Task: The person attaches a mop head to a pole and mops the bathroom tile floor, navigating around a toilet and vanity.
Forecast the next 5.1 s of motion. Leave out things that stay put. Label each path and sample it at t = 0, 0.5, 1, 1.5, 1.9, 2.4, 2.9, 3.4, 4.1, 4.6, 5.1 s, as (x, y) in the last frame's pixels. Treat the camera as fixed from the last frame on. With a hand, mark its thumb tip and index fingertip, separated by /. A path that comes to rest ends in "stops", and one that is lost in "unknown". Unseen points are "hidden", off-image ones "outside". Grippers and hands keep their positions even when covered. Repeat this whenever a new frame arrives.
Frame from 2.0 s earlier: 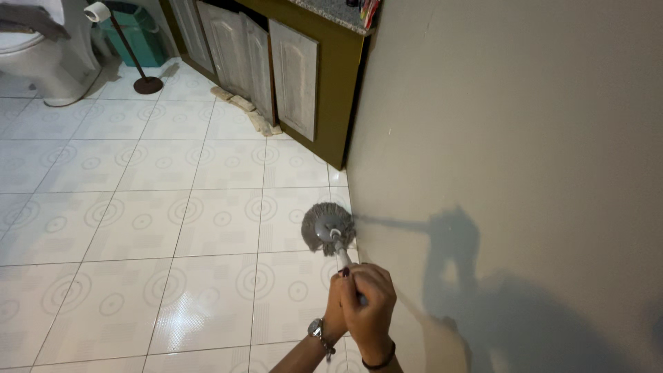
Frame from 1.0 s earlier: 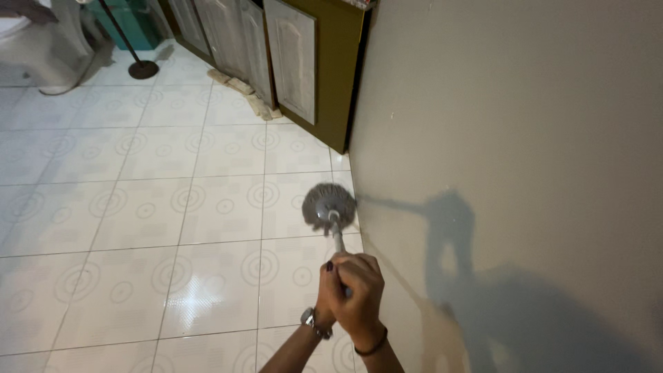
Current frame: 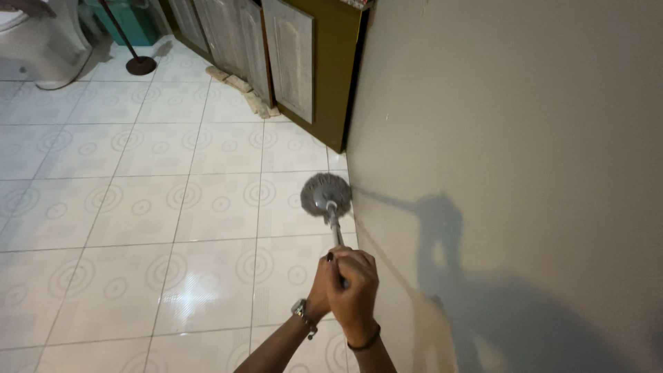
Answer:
grey round-head spin mop with metal pole: (330, 206) (334, 213) (316, 182) (295, 170) (282, 146) (262, 100) (245, 94) (259, 90) (253, 100) (258, 100) (236, 112)
left hand: (357, 275)/(350, 273) (368, 285)/(364, 278) (377, 254)/(375, 247) (338, 246)/(336, 242) (334, 206)/(331, 202) (308, 153)/(308, 146) (307, 127)/(304, 117) (302, 132)/(299, 121) (317, 142)/(314, 136) (311, 141)/(311, 136) (299, 137)/(292, 136)
right hand: (331, 260)/(334, 273) (352, 266)/(351, 270) (368, 243)/(363, 241) (319, 240)/(322, 243) (312, 188)/(310, 198) (295, 142)/(291, 145) (302, 99)/(295, 116) (291, 107)/(286, 114) (293, 110)/(294, 125) (295, 123)/(293, 125) (274, 115)/(281, 131)

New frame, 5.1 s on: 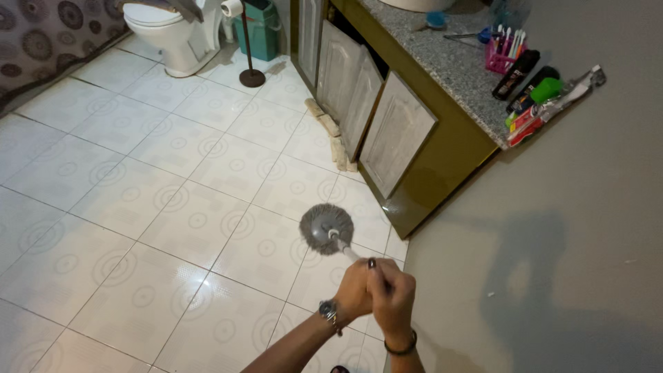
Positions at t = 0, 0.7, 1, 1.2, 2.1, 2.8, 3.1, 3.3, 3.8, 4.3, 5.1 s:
grey round-head spin mop with metal pole: (333, 234) (319, 205) (308, 223) (312, 209) (331, 142) (310, 98) (304, 105) (305, 102) stops
left hand: (389, 289)/(382, 282) (360, 278)/(360, 273) (361, 282)/(356, 278) (358, 277)/(357, 271) (361, 185)/(358, 185) (327, 145)/(322, 147) (332, 150)/(329, 149) (335, 155)/(332, 154) (336, 140)/(335, 139) (336, 145)/(332, 146) (338, 145)/(331, 149)
right hand: (374, 266)/(374, 283) (346, 267)/(346, 268) (339, 267)/(336, 269) (336, 261)/(339, 272) (345, 164)/(347, 173) (308, 133)/(311, 140) (312, 128)/(316, 137) (314, 134)/(318, 143) (320, 123)/(323, 132) (317, 121)/(318, 129) (315, 125)/(317, 133)

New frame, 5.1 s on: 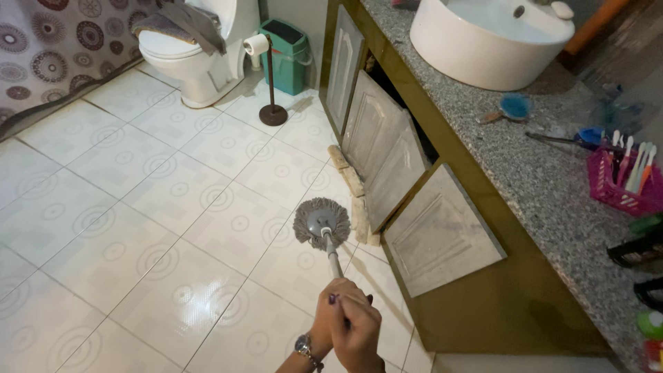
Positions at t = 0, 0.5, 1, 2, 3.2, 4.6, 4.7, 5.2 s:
grey round-head spin mop with metal pole: (325, 231) (330, 195) (316, 229) (302, 191) (324, 116) (314, 51) (315, 42) (317, 40)
left hand: (368, 303)/(358, 305) (362, 274)/(360, 271) (363, 301)/(360, 299) (345, 251)/(340, 252) (361, 173)/(353, 177) (338, 96)/(336, 97) (335, 86)/(337, 91) (339, 84)/(338, 86)
right hand: (336, 298)/(339, 308) (341, 265)/(344, 276) (338, 294)/(343, 309) (317, 241)/(327, 255) (341, 164)/(345, 174) (324, 78)/(325, 85) (326, 67)/(327, 73) (325, 60)/(326, 66)

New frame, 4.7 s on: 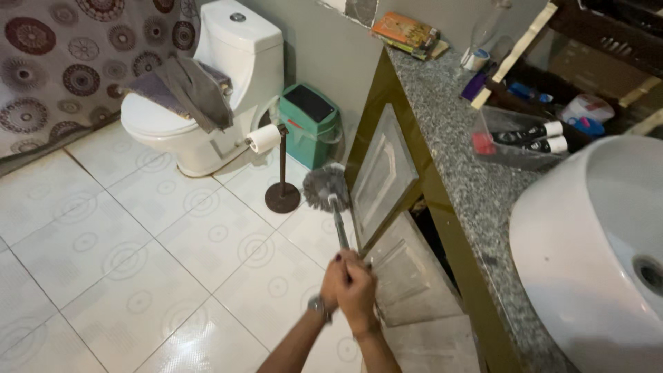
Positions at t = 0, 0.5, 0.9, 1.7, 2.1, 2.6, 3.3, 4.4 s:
grey round-head spin mop with metal pole: (333, 198) (336, 198) (327, 206) (311, 275) outside outside outside outside
left hand: (353, 263)/(356, 269) (360, 264)/(357, 266) (345, 268)/(343, 274) outside outside outside outside outside
right hand: (341, 261)/(341, 265) (341, 258)/(340, 263) (325, 266)/(326, 273) outside outside outside outside outside

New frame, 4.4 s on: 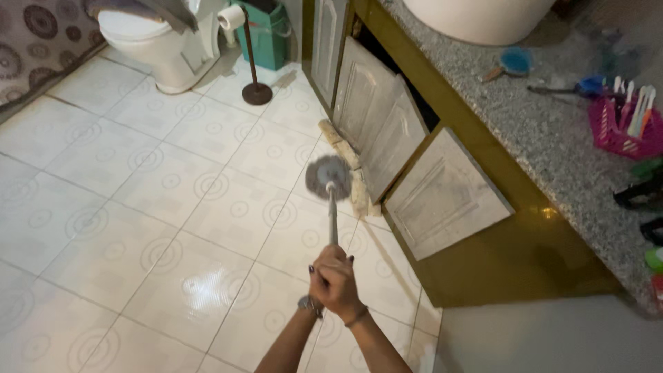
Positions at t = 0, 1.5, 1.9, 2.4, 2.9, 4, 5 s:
grey round-head spin mop with metal pole: (330, 186) outside (379, 343) outside (418, 372) outside outside
left hand: (348, 261)/(342, 264) outside outside outside outside outside outside
right hand: (313, 267)/(319, 275) outside outside outside outside outside outside

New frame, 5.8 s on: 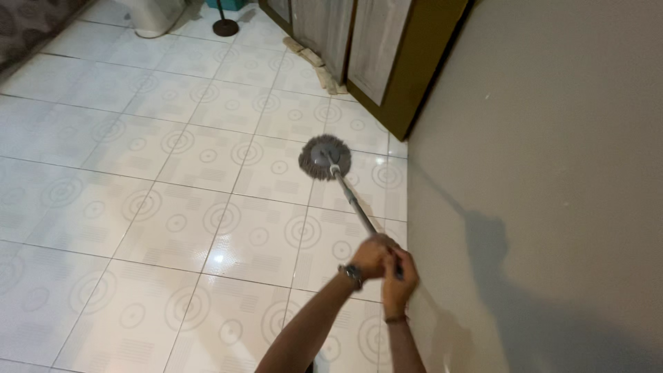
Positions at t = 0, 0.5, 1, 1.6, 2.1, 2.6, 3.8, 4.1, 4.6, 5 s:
grey round-head spin mop with metal pole: (335, 170) (299, 203) (283, 227) (191, 299) (130, 296) (249, 368) outside outside outside outside
left hand: (401, 264)/(398, 259) (392, 269)/(386, 269) (393, 281)/(388, 274) (320, 352)/(318, 339) (170, 372)/outside outside outside outside outside outside
right hand: (390, 254)/(393, 249) (374, 259)/(377, 254) (383, 276)/(385, 271) (301, 349)/(301, 341) outside outside outside outside outside outside

